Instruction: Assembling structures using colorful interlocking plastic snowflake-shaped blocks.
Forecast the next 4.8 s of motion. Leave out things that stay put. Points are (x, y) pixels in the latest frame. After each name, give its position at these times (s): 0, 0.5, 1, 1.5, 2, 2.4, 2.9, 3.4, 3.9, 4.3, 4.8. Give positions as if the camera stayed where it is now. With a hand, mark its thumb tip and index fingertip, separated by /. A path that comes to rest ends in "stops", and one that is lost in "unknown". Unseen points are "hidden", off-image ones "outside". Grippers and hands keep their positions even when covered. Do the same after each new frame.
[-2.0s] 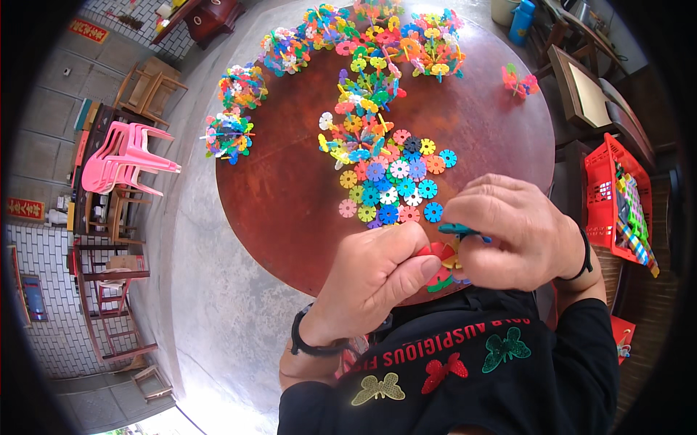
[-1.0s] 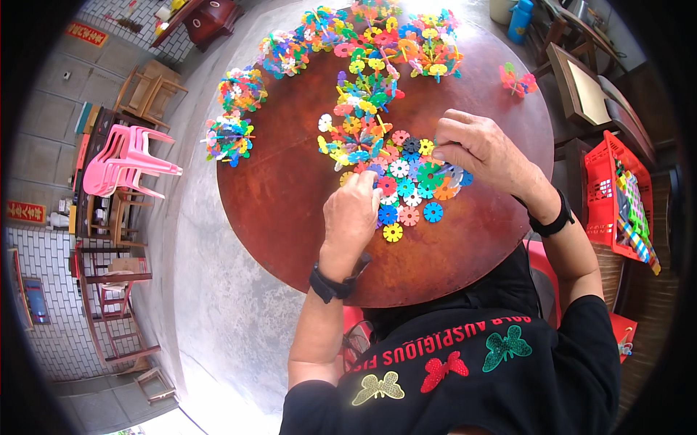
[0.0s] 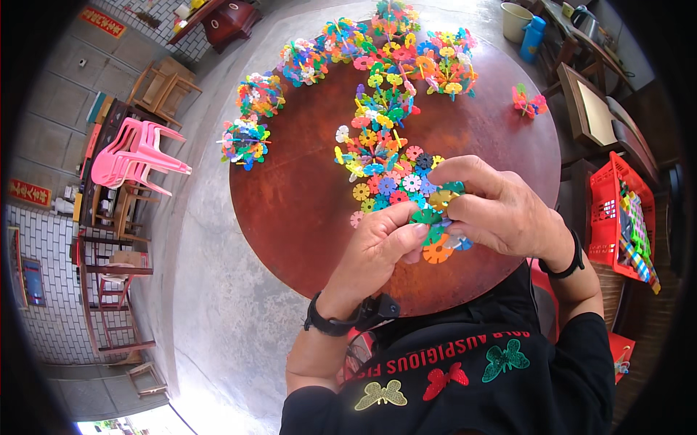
small multicolored snowflake block assembly: (444, 221) (514, 203) (456, 189) (446, 216) (434, 223) (554, 218) (467, 186) (451, 218) (436, 231) (440, 256) (656, 270)
green snowflake disc: (427, 223) (253, 211) (417, 200) (419, 203) (421, 207) stops
orange snowflake disc: (438, 250) (502, 216) (444, 192) (432, 212) (357, 197) (293, 185) hidden hidden hidden hidden hidden
white snowflake disc: hidden (500, 242) (454, 210) (440, 234) (423, 248) (539, 238) (453, 191) (439, 219) (422, 226) (424, 257) (277, 192)
blue snowflake disc: hidden hidden hidden hidden hidden hidden hidden (455, 224) (436, 231) (438, 253) (663, 264)
dark green snowflake disc: hidden hidden hidden hidden hidden hidden (474, 203) (461, 235) (444, 251) (445, 278) (652, 297)
yellow snowflake disc: (441, 199) (514, 164) hidden hidden hidden hidden hidden hidden hidden hidden hidden
left hand: (425, 215)/(431, 230) (246, 192)/(272, 203) (416, 206)/(406, 185) (434, 214)/(435, 216) (426, 216)/(428, 229) (282, 178)/(293, 189) (396, 196)/(384, 181) (444, 226)/(434, 215) (420, 205)/(431, 237) (425, 215)/(440, 242) (254, 169)/(274, 196)
right hand: (449, 226)/(454, 207) (528, 183)/(528, 165) (458, 172)/(468, 161) (453, 192)/(464, 182) (446, 230)/(447, 218) (556, 218)/(574, 206) (474, 177)/(482, 165) (456, 205)/(465, 195) (444, 258)/(442, 222) (450, 285)/(450, 248) (661, 259)/(664, 244)

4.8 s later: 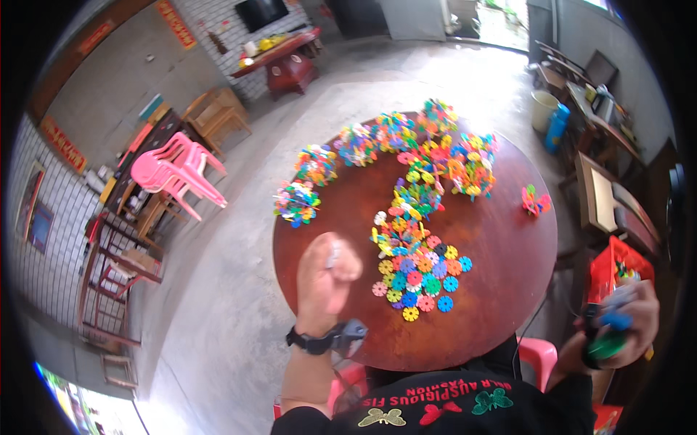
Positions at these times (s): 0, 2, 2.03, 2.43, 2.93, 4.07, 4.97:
small multicolored snowflake block assembly: (608, 326) (562, 283) (568, 265) (495, 251) (444, 282) (433, 271) (439, 304)
blue snowflake disc: (615, 321) (374, 317) (336, 315) hidden hidden hidden hidden
dark green snowflake disc: (604, 347) (549, 295) (555, 275) (486, 259) (440, 289) hidden hidden
left hand: (321, 236)/(329, 258) (369, 326)/(354, 321) (339, 325)/(327, 319) (386, 281)/(381, 273) (441, 294)/(435, 281) (403, 285)/(399, 279) (424, 311)/(417, 308)
right hand: (609, 317)/(619, 306) (551, 300)/(561, 275) (564, 279)/(571, 259) (499, 260)/(498, 249) (452, 283)/(454, 274) (440, 279)/(431, 259) (436, 321)/(432, 290)

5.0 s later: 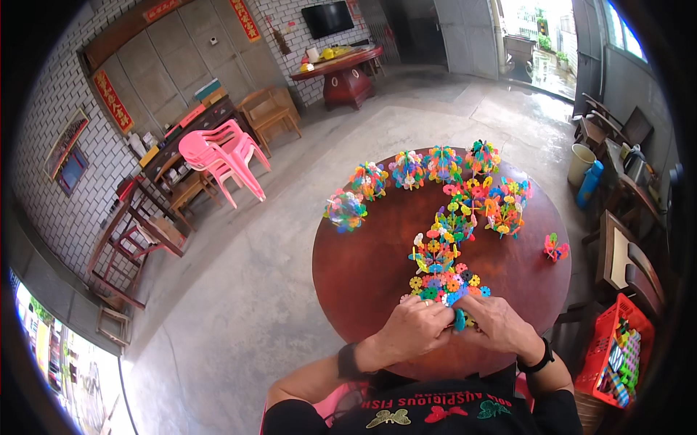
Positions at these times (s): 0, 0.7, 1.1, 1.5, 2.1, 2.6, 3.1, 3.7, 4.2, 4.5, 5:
small multicolored snowflake block assembly: (462, 318) (485, 371) (489, 358) (492, 369) (499, 344) (468, 245) (467, 255) (468, 261) (460, 307) (461, 313) (353, 289)
yellow snowflake disc: hidden hidden hidden (504, 374) (509, 347) (473, 241) (475, 250) (478, 261) (495, 291) (505, 310) (520, 341)
purple snowflake disc: hidden hidden hidden hidden hidden hidden hidden (474, 249) (464, 302) (466, 311) (359, 284)
white snowflake disc: hidden hidden hidden hidden hidden hidden hidden (463, 245) (458, 282) (453, 307) (343, 281)
teal snowflake disc: (460, 320) (484, 374) (489, 360) (491, 373) (497, 344) (465, 249) (467, 257) (475, 276) (435, 293) (408, 303) (360, 318)
left hand: (448, 322)/(443, 318) (451, 362)/(452, 359) (460, 353)/(457, 347) (460, 361)/(457, 356) (460, 331)/(463, 326) (452, 252)/(445, 247) (440, 273)/(449, 268) (457, 295)/(463, 240) (471, 337)/(485, 284) (481, 336)/(480, 303) (379, 303)/(373, 283)
right hand: (456, 332)/(458, 304) (478, 372)/(484, 348) (483, 362)/(487, 334) (480, 371)/(487, 339) (483, 352)/(490, 315) (477, 247)/(478, 227) (480, 259)/(478, 244) (479, 266)/(490, 257) (480, 318)/(488, 313) (478, 330)/(491, 326) (506, 337)/(527, 333)

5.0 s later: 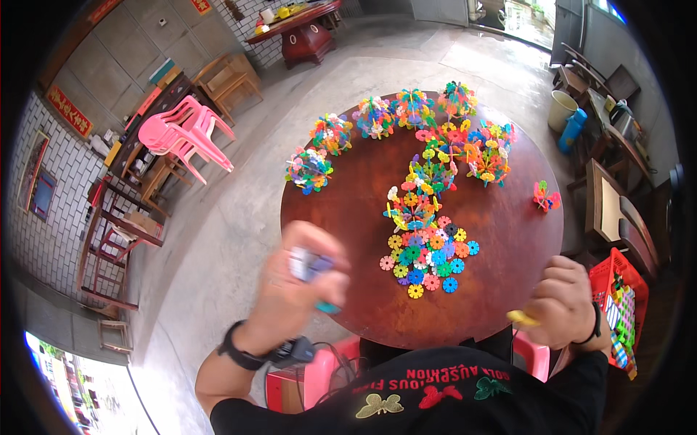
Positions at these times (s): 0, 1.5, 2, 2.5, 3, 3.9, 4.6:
small multicolored snowflake block assembly: (313, 272) (438, 280) (426, 287) (325, 265) (402, 280) (443, 331) (405, 273)
white snowflake disc: (298, 263) (439, 274) (383, 263) (330, 251) (401, 286) (443, 333) (454, 217)
teal snowflake disc: (326, 307) hidden hidden (321, 275) hidden hidden (406, 275)
left hand: (347, 285)/(336, 261) (443, 273)/(446, 267) (437, 256)/(447, 276) (321, 234)/(340, 244) (408, 283)/(408, 263) (422, 326)/(416, 310) (406, 250)/(410, 264)
right hand: (506, 312)/(531, 310) (443, 290)/(458, 280) (435, 289)/(448, 281) (482, 254)/(489, 251) (435, 278)/(432, 265) (463, 333)/(475, 324) (458, 218)/(459, 208)

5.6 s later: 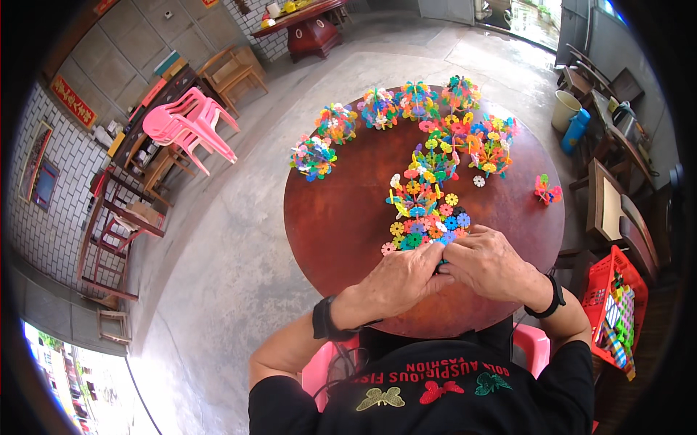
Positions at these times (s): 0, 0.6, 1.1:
teal snowflake disc: (442, 263) (475, 237) hidden
left hand: (443, 274)/(436, 257) (404, 266)/(402, 259) (436, 233)/(436, 216)
right hand: (445, 269)/(460, 262) (472, 233)/(478, 225) (475, 214)/(472, 197)

